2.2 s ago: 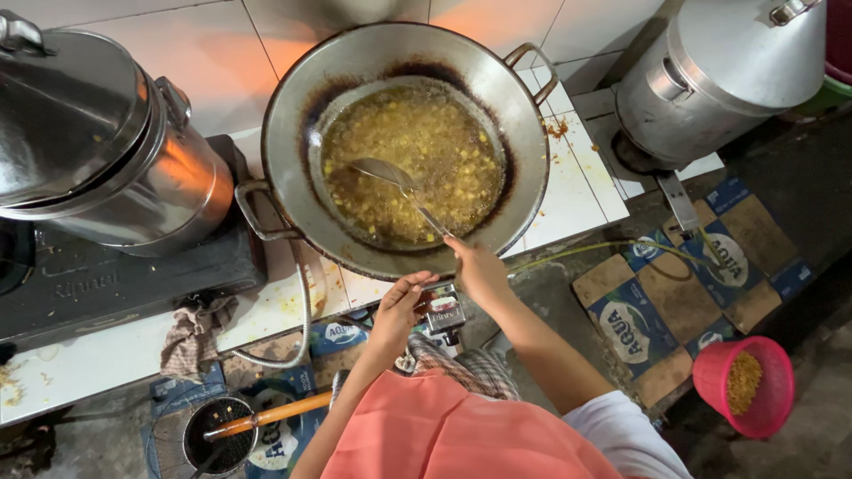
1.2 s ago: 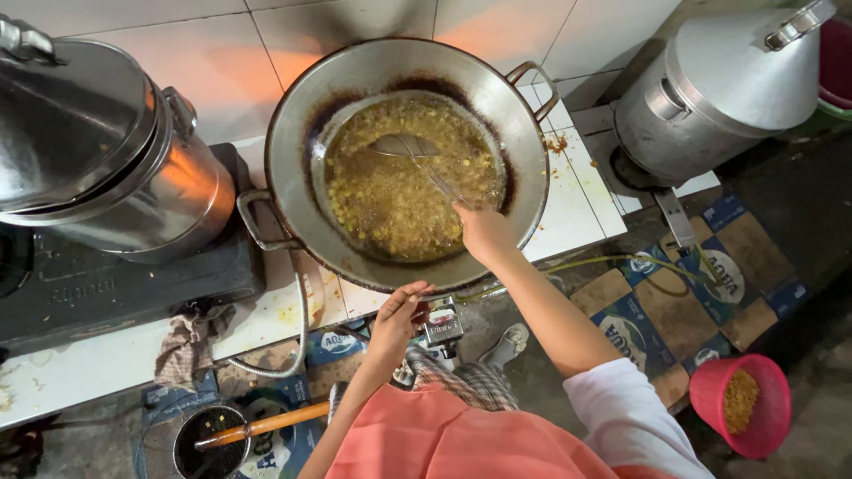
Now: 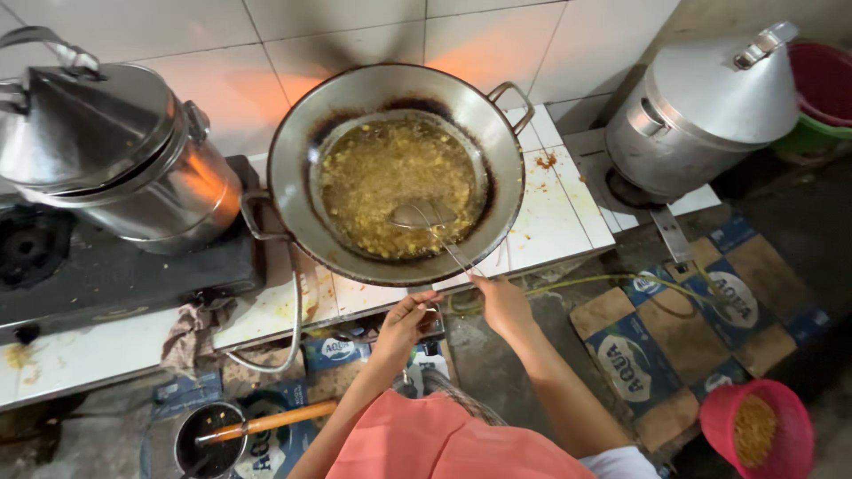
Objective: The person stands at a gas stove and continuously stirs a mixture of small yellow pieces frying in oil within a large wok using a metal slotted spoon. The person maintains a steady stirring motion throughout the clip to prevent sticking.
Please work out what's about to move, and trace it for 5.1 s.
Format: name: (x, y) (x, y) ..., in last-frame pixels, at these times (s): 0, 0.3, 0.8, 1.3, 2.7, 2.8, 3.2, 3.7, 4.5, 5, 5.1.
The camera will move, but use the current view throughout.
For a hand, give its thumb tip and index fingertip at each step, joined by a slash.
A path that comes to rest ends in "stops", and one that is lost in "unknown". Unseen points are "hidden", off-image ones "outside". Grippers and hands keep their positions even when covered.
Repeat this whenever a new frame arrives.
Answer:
long-handled metal spoon: (445, 243) (463, 254) (459, 257) (449, 251) (492, 197) (488, 201) (460, 214) (444, 221) (425, 239) (447, 258) (455, 257)
left hand: (422, 305)/(433, 297) (433, 325)/(443, 318) (440, 335)/(451, 325) (433, 323)/(442, 314) (405, 313)/(415, 303) (403, 316)/(413, 307) (398, 319)/(407, 309) (407, 317)/(418, 308) (428, 323)/(438, 313) (457, 337)/(466, 326) (465, 340)/(475, 330)
right hand: (483, 292)/(471, 273) (498, 305)/(491, 284) (502, 313)/(495, 292) (481, 302)/(477, 282) (512, 238)/(512, 222) (508, 242)/(506, 227) (488, 246)/(483, 234) (478, 262)/(473, 247) (480, 292)/(473, 269) (503, 309)/(488, 290) (509, 306)/(494, 287)

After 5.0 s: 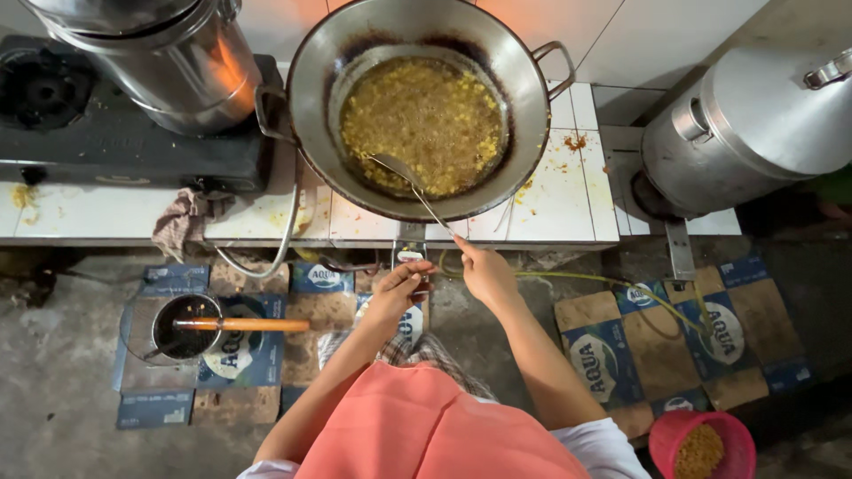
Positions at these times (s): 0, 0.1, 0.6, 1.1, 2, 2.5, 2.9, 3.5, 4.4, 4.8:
long-handled metal spoon: (422, 198) (430, 200) (442, 186) (445, 170) (474, 144) (514, 109) (495, 100) (494, 126) (532, 128) (497, 130)
left hand: (416, 275)/(427, 267) (423, 281)/(435, 273) (456, 259)/(467, 252) (464, 215)/(474, 207) (518, 209)/(518, 197) (531, 204)/(527, 193) (535, 205)/(533, 194) (528, 205)/(525, 194) (523, 209)/(518, 198) (519, 224)/(515, 212)
right hand: (466, 258)/(456, 238) (473, 257)/(463, 237) (491, 245)/(480, 224) (496, 220)/(483, 201) (523, 170)/(506, 158) (570, 133)/(554, 121) (539, 125)/(523, 112) (542, 149)/(524, 138) (592, 140)/(574, 131) (551, 144)/(532, 136)

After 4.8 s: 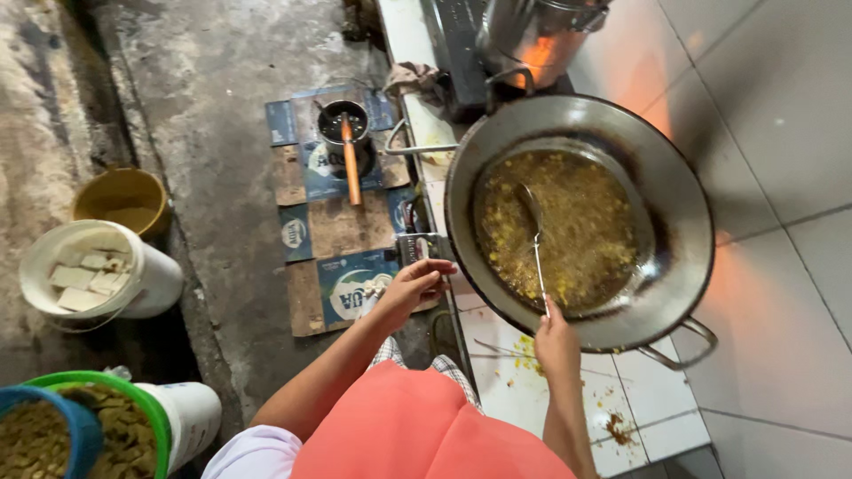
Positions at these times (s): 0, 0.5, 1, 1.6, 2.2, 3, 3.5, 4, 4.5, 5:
long-handled metal spoon: (538, 250) (548, 227) (544, 260) (636, 262) (615, 258) (566, 291) (556, 310) (556, 300) (571, 256) (650, 271)
left hand: (436, 271)/(448, 266) (435, 268)/(446, 262) (457, 276)/(468, 272) (459, 279)/(470, 278) (435, 283)/(446, 275) (436, 302)/(449, 297) (405, 324)/(421, 318) (421, 341)/(433, 333) (462, 354)/(470, 341) (477, 352)/(487, 341)
right hand: (545, 318)/(548, 297) (559, 289)/(559, 265) (559, 327)/(561, 308) (632, 328)/(640, 312) (614, 303)/(617, 290) (562, 360)/(569, 341) (548, 384)/(558, 364) (568, 367)/(573, 349) (587, 304)/(589, 289) (649, 333)/(652, 314)

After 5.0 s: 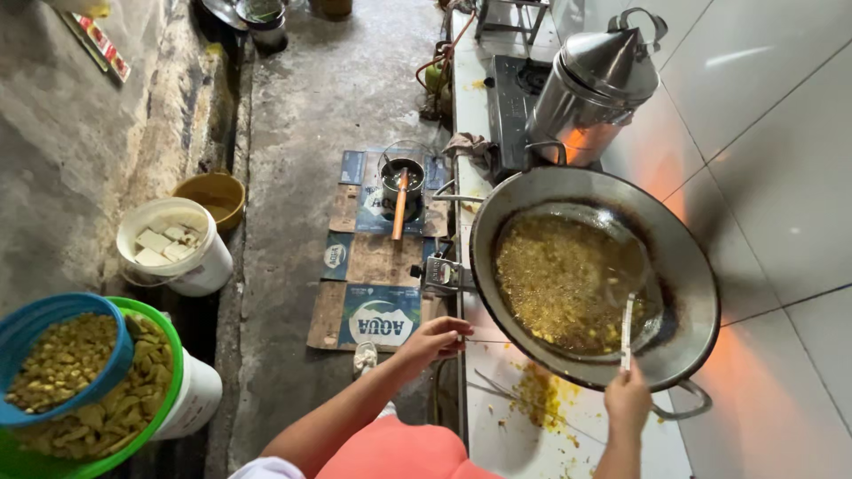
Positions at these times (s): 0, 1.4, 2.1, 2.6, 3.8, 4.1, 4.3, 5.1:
long-handled metal spoon: (628, 310) (588, 319) (551, 312) (589, 272) (649, 322) (624, 330) (593, 326) (584, 318)
left hand: (454, 333)/(465, 328) (472, 352)/(483, 350) (464, 348)/(474, 345) (454, 335)/(465, 331) (470, 347)/(482, 344) (462, 339)/(473, 336) (459, 340)/(470, 336) (469, 343)/(481, 341)
right hand: (622, 368)/(629, 354) (590, 392)/(596, 375) (560, 380)/(563, 366) (588, 328)/(593, 315) (634, 381)/(644, 370) (622, 368)/(624, 359) (601, 363)/(604, 353) (607, 396)/(613, 381)

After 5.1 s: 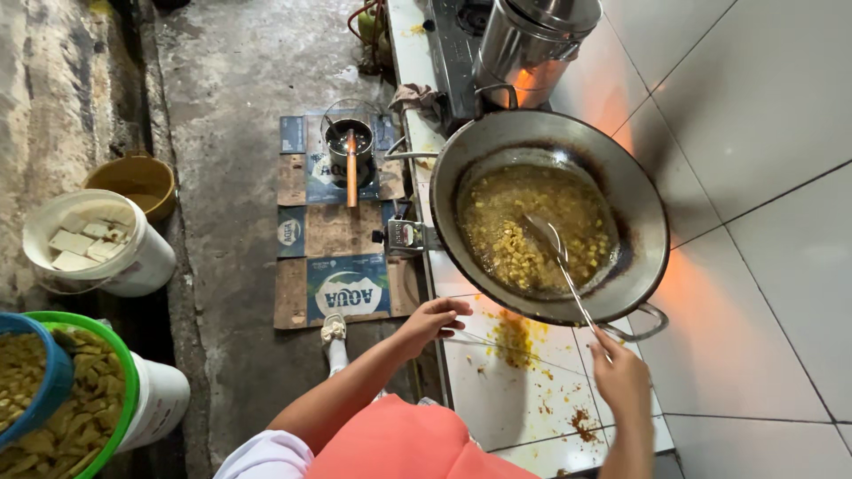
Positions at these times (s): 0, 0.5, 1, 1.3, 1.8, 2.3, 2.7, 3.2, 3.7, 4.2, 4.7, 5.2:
long-handled metal spoon: (564, 271) (545, 295) (527, 253) (530, 237) (558, 190) (536, 182) (521, 219) (518, 246) (566, 272) (543, 289) (517, 262) (523, 231)
left hand: (455, 312)/(467, 309) (445, 308)/(456, 304) (419, 301)/(430, 295) (408, 299)/(418, 292) (401, 292)/(412, 286) (393, 281)/(403, 273) (408, 286)/(419, 281) (419, 296)/(430, 290) (418, 300)/(430, 293) (424, 302)/(435, 298) (404, 302)/(416, 296) (396, 300)/(407, 293)
right hand: (594, 344)/(597, 328) (586, 354)/(584, 340) (536, 300)/(538, 288) (534, 280)/(542, 271) (568, 240)/(572, 231) (534, 212)/(534, 228) (519, 253)/(519, 258) (524, 286)/(524, 289) (618, 318)/(611, 306) (586, 334)/(576, 321) (519, 311)/(519, 295) (525, 273)/(525, 258)

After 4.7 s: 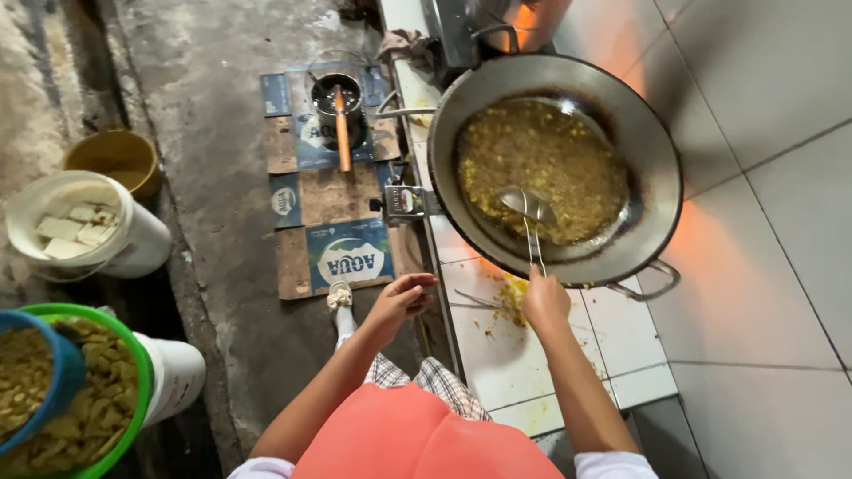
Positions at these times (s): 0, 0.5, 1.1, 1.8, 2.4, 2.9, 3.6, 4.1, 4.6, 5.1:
long-handled metal spoon: (531, 233) (535, 197) (536, 181) (578, 216) (631, 213) (570, 221) (533, 212) (553, 222) (539, 248) (508, 235)
left hand: (419, 288)/(430, 279) (410, 286)/(420, 276) (413, 285)/(424, 276) (417, 285)/(428, 276) (414, 288)/(426, 279) (410, 289)/(421, 280) (421, 289)/(432, 281) (412, 287)/(424, 279) (409, 254)/(423, 249) (393, 213)/(407, 211)
right hand: (536, 284)/(535, 267) (540, 242)/(539, 226) (538, 232)/(535, 216) (598, 273)/(602, 259) (620, 265)/(629, 245) (577, 259)/(584, 244) (554, 257)/(553, 238) (596, 275)/(597, 266) (596, 313)/(595, 302) (523, 277)/(528, 276)

